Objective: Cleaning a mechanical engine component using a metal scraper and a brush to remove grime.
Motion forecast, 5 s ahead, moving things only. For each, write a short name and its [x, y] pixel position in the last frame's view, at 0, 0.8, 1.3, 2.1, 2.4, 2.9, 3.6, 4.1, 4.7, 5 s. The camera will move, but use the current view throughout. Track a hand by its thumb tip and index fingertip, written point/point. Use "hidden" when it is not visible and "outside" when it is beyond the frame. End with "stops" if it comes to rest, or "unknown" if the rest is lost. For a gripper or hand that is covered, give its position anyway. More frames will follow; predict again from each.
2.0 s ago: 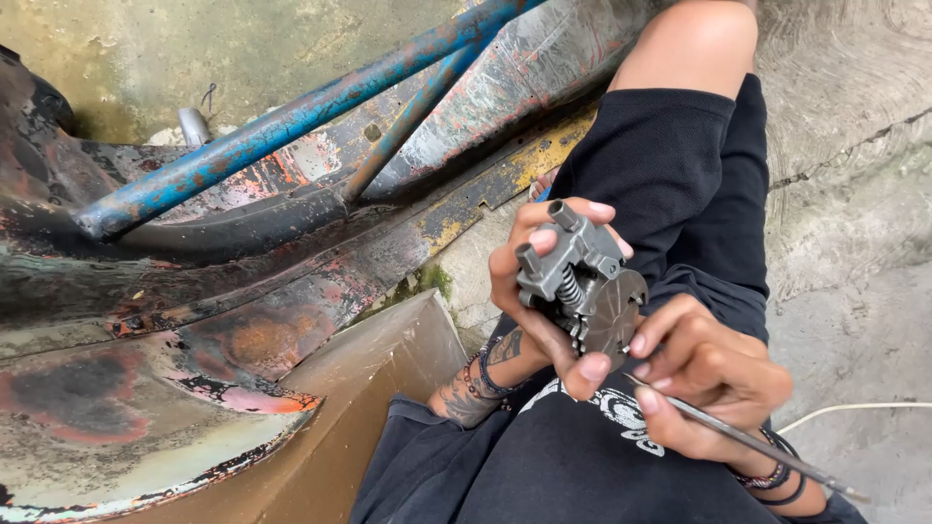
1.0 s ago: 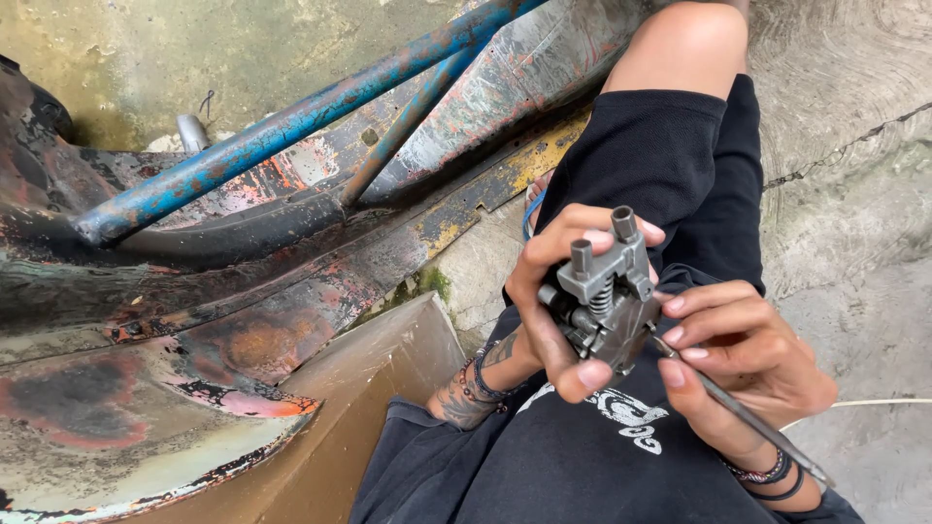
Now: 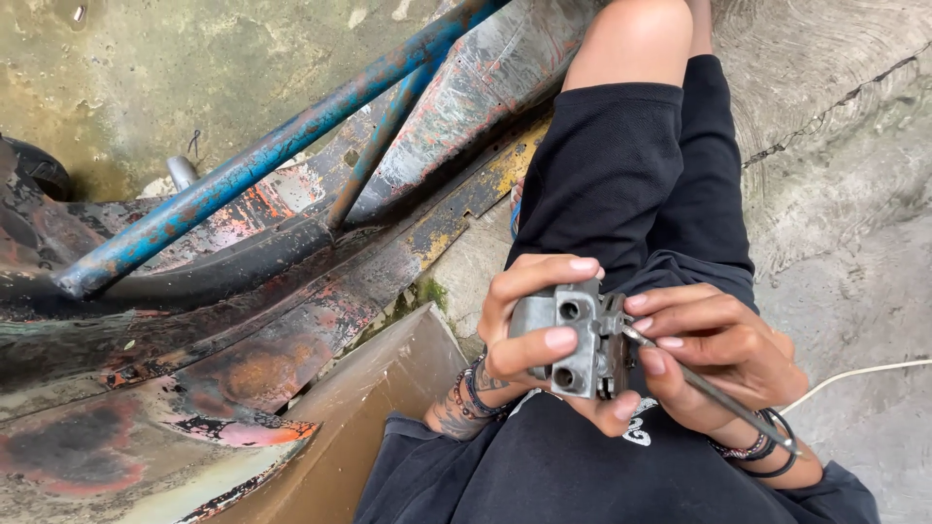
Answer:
grey metal engine component with spring and disc: [577, 338] [576, 298] [565, 272] [582, 267] [590, 267] stops
thin brush with metal scraper tip: [711, 392] [792, 389] [742, 401] [734, 388] [736, 388] [745, 389] [740, 402] [724, 410] [741, 419] [736, 403]
left hand: [642, 389]/[566, 334] [573, 361]/[514, 239] [567, 319]/[536, 201] [591, 313]/[568, 189] [592, 309]/[578, 186] [597, 317]/[573, 200] [579, 310]/[564, 189] [590, 310]/[564, 187] [598, 310]/[579, 190] [596, 311]/[578, 189]
right hand: [641, 354]/[677, 355] [761, 387]/[717, 351] [645, 382]/[656, 366] [631, 376]/[642, 361] [634, 373]/[649, 363] [633, 374]/[675, 379] [637, 377]/[656, 367] [622, 376]/[639, 358] [635, 382]/[661, 377] [630, 377]/[667, 371]

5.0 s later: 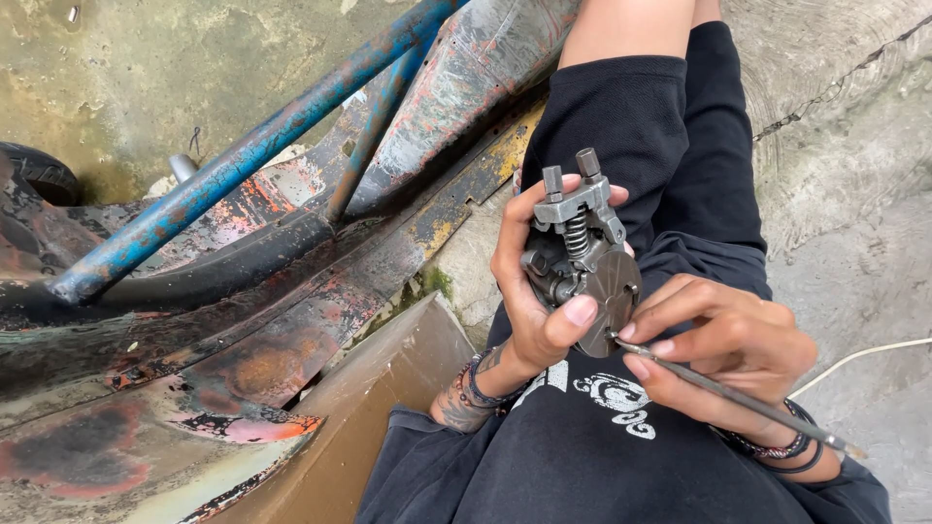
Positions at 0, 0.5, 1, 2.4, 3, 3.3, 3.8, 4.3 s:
grey metal engine component with spring and disc: [582, 258] [587, 259] [585, 258] [588, 252] [580, 247] [583, 253] [606, 263] [601, 275]
thin brush with metal scraper tip: [740, 397] [744, 400] [738, 395] [742, 391] [717, 413] [749, 389] [783, 393] [764, 410]
left hand: [589, 305]/[570, 178] [595, 306]/[576, 181] [591, 304]/[576, 178] [593, 292]/[578, 172] [588, 291]/[559, 174] [573, 291]/[576, 175] [594, 306]/[606, 186] [597, 323]/[593, 196]
right hand: [630, 371]/[667, 365] [623, 371]/[654, 362] [623, 368]/[659, 368] [626, 364]/[660, 367] [600, 371]/[624, 379] [637, 374]/[672, 372] [680, 357]/[707, 337] [659, 374]/[687, 364]

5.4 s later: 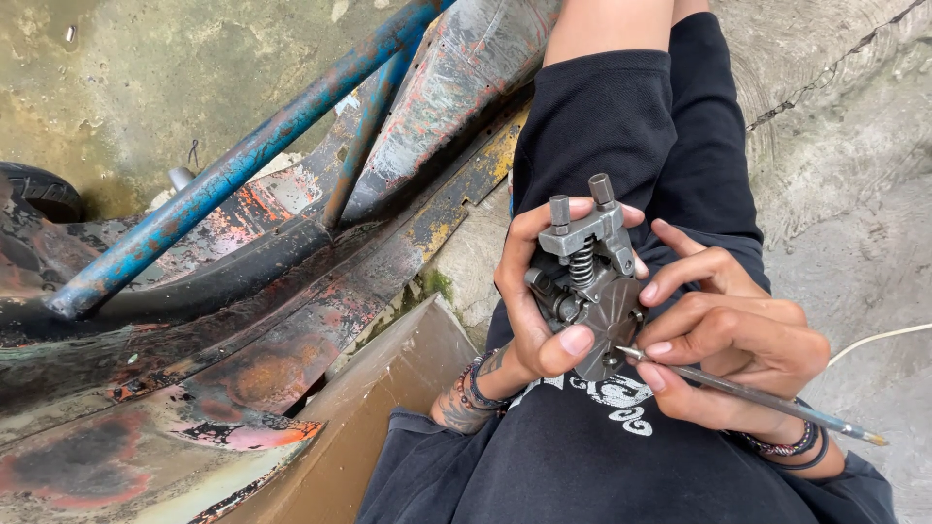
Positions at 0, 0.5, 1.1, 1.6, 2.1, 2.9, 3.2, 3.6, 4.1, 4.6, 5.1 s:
grey metal engine component with spring and disc: [587, 282] [584, 284] [576, 286] [575, 291] [577, 298] [583, 291] [580, 288] [584, 287] [587, 289] [568, 295] [575, 294]
thin brush with metal scraper tip: [751, 394] [743, 398] [738, 399] [734, 407] [741, 419] [742, 406] [744, 393] [745, 389] [749, 400] [728, 411] [725, 410]
left hand: [588, 332]/[580, 205] [584, 333]/[577, 208] [577, 333]/[565, 212] [579, 336]/[565, 218] [578, 347]/[567, 227] [586, 338]/[575, 219] [585, 339]/[573, 215] [588, 333]/[576, 210] [597, 337]/[574, 214] [572, 332]/[547, 225] [577, 332]/[560, 224]
right hand: [642, 366]/[665, 369] [639, 365]/[671, 374] [633, 365]/[665, 370] [628, 372]/[664, 379] [625, 386]/[660, 398] [638, 369]/[671, 377] [639, 361]/[673, 369] [641, 355]/[668, 365] [643, 363]/[667, 369] [621, 370]/[653, 380] [623, 366]/[661, 381]

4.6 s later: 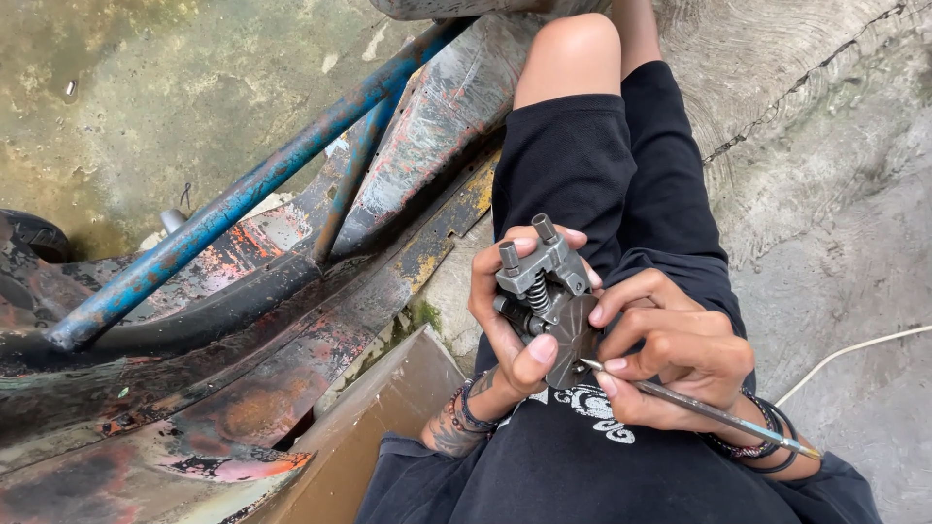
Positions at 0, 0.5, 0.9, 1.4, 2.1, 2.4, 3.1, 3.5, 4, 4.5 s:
grey metal engine component with spring and disc: [546, 304] [553, 303] [556, 311] [548, 307] [549, 308] [535, 294] [575, 309] [581, 315] [579, 314] [582, 322]
thin brush with metal scraper tip: [700, 409] [698, 408] [714, 407] [704, 414] [705, 420] [687, 417] [732, 386] [731, 383] stops
left hand: [552, 340]/[525, 240] [556, 339]/[536, 239] [559, 352]/[537, 247] [551, 348]/[526, 245] [554, 346]/[529, 244] [537, 333]/[512, 231] [580, 348]/[571, 247] [590, 355]/[579, 259] [590, 354]/[578, 260] [597, 362]/[584, 270]
right hand: [601, 376]/[631, 383] [602, 371]/[638, 384] [621, 375]/[646, 383] [605, 379]/[637, 390] [602, 386]/[634, 396] [588, 394]/[611, 405] [644, 348]/[673, 351] [640, 345]/[667, 347] stops

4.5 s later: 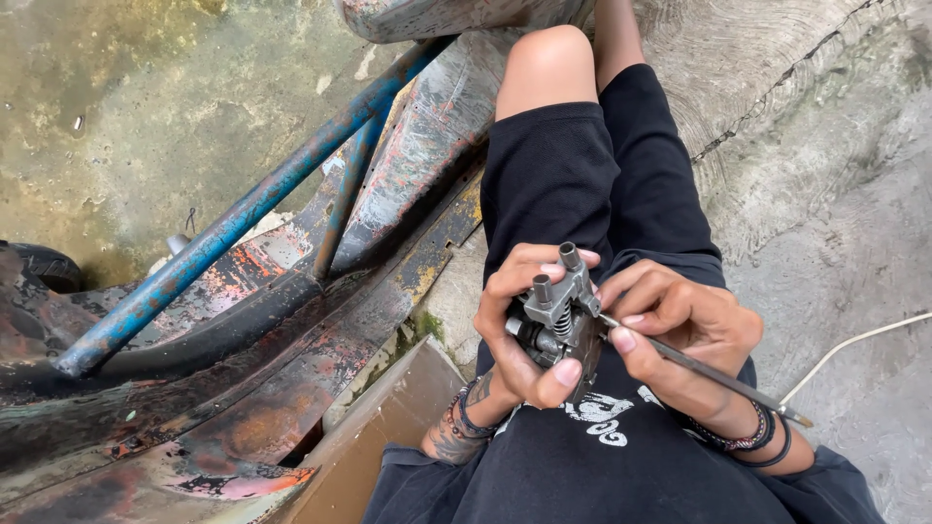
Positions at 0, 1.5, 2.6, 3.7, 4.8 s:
left hand: [578, 361]/[559, 270] [557, 328]/[558, 254] [566, 337]/[554, 271] [559, 334]/[548, 268] [563, 330]/[560, 259]
right hand: [618, 337]/[651, 347] [612, 345]/[638, 343] [606, 347]/[649, 355] [601, 357]/[635, 364] [610, 341]/[644, 345]

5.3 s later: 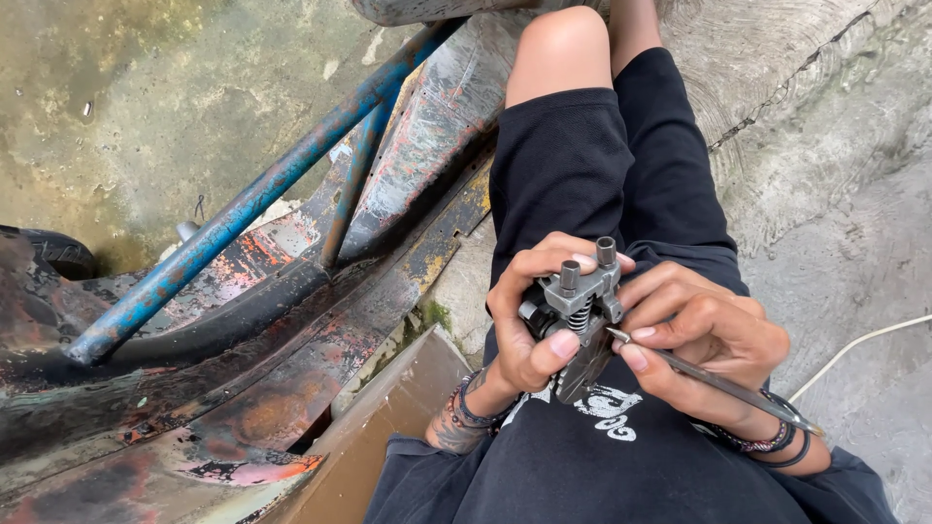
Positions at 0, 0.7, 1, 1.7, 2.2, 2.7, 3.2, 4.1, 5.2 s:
grey metal engine component with spring and disc: [574, 317] [589, 315] [590, 317] [581, 310] [582, 308] [586, 305] [588, 303] [580, 292] [581, 298]
thin brush with metal scraper tip: [715, 381] [738, 382] [739, 387] [730, 384] [729, 379] [728, 376] [730, 381] [723, 368] [722, 377]
left hand: [577, 335]/[586, 266] [582, 337]/[607, 251] [586, 340]/[610, 254] [573, 331]/[596, 246] [577, 329]/[597, 246] [579, 323]/[586, 241] [580, 321]/[595, 237] [573, 312]/[590, 227] [580, 322]/[592, 235]
right hand: [625, 353]/[663, 355] [636, 357]/[661, 353] [629, 358]/[669, 363] [624, 355]/[662, 357] [626, 346]/[667, 356] [627, 344]/[662, 350] [625, 350]/[663, 355] [621, 333]/[666, 342] [622, 339]/[660, 347]

